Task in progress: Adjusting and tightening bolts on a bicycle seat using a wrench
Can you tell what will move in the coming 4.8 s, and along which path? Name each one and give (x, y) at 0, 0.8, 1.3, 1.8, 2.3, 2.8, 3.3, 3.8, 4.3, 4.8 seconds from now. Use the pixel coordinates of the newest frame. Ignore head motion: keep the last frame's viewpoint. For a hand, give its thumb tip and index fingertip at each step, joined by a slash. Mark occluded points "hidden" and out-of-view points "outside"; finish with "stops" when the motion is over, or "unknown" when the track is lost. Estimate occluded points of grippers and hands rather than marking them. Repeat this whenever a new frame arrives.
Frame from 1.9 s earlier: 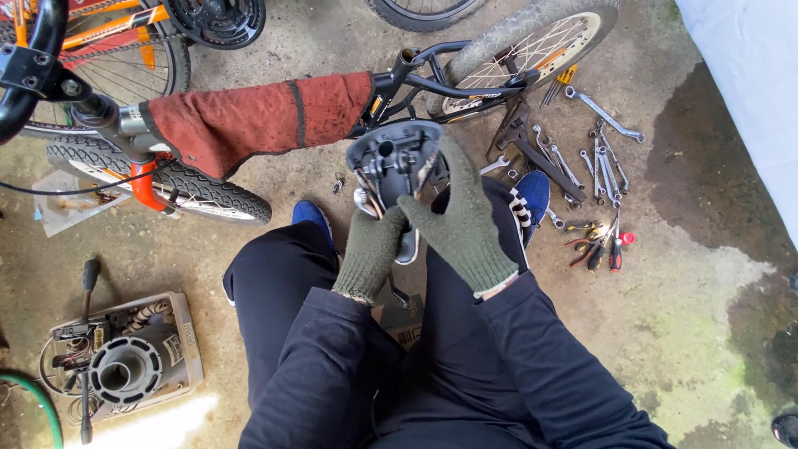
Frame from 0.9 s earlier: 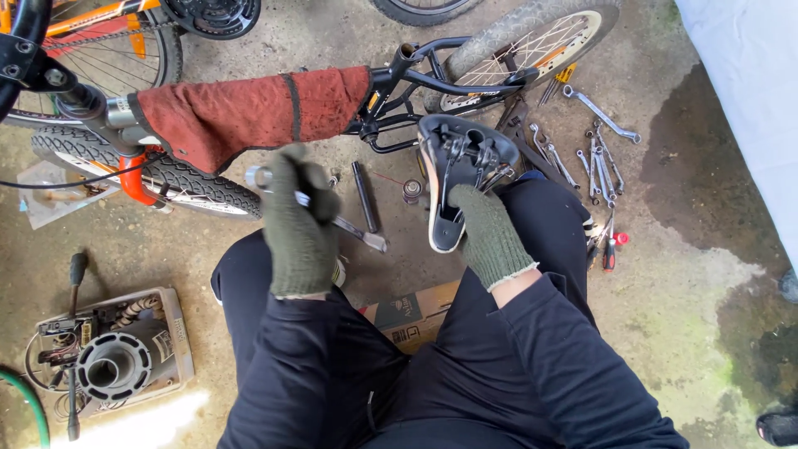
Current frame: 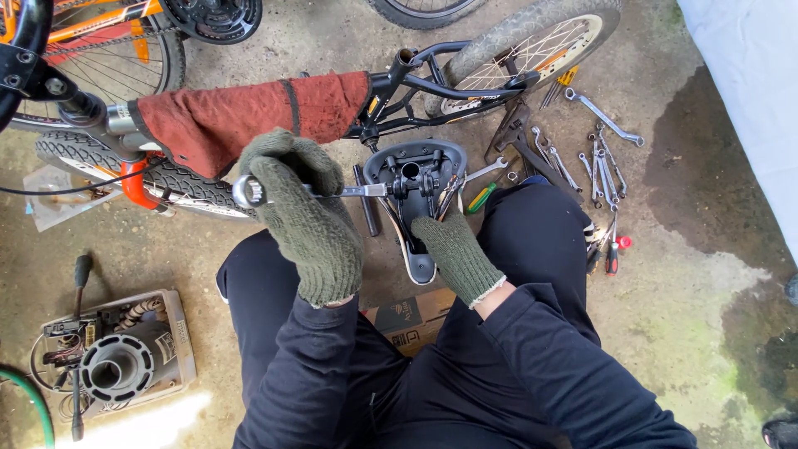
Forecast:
black bicycle seat: (418, 200) (434, 189) (453, 178) (463, 170) (476, 168) (429, 203) (427, 214) (433, 201) (417, 211) (423, 224)
silver offset ring wrench: (322, 192) (370, 233) (382, 222) (394, 215) (360, 220) (309, 206) (375, 239) (379, 234) (369, 228) (369, 234)
left hand: (257, 161)/(281, 138) (358, 237)/(376, 212) (367, 245)/(376, 222) (374, 241)/(376, 214) (342, 228)/(345, 208) (302, 138)/(298, 138) (388, 173)/(384, 182) (396, 183)/(389, 175) (400, 186)/(395, 162) (408, 189)/(405, 179)
right hand: (404, 219)/(421, 191) (424, 215)/(430, 193) (427, 205)/(437, 183) (442, 202)/(446, 177) (445, 212)/(453, 188) (418, 201)/(428, 178) (421, 222)/(435, 196) (438, 206)/(462, 170) (420, 229)/(431, 169) (414, 231)/(429, 174)

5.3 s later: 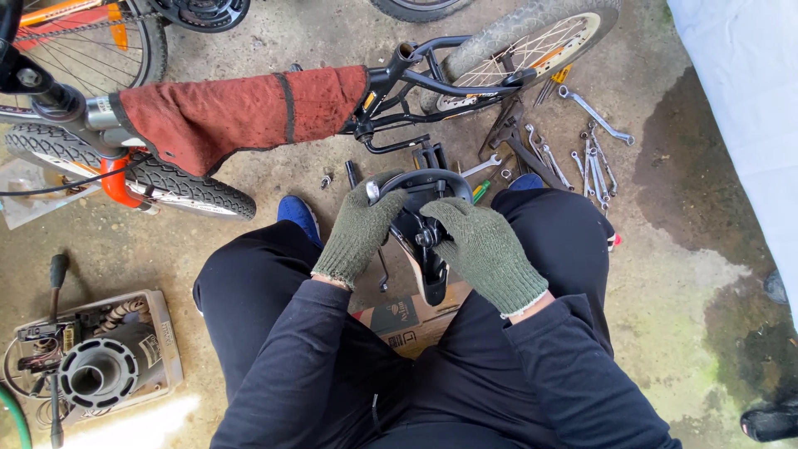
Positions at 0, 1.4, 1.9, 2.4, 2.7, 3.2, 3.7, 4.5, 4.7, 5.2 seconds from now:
black bicycle seat: (425, 224) (410, 186) (405, 177) (411, 181) (417, 174) (408, 173) (413, 175) stops
silver offset ring wrench: (377, 239) (369, 229) (372, 230) (375, 233) (375, 231) (367, 228) (367, 221) (378, 222) (378, 222) (371, 219)
left hand: (408, 193)/(406, 171) (378, 163)/(361, 145) (360, 165)/(349, 150) (367, 169)/(355, 151) (369, 170)/(360, 153) (374, 169)/(361, 154) (392, 186)/(375, 168) (406, 185)/(383, 166) (407, 193)/(386, 171) (398, 184)/(378, 165)
right hand: (413, 235)/(433, 180) (402, 236)/(431, 187) (404, 235)/(438, 190) (416, 225)/(456, 180) (419, 224)/(454, 185) (411, 216)/(440, 184) (434, 199)/(434, 217) (448, 192)/(457, 232) (451, 193)/(459, 232) (456, 192)/(453, 231)

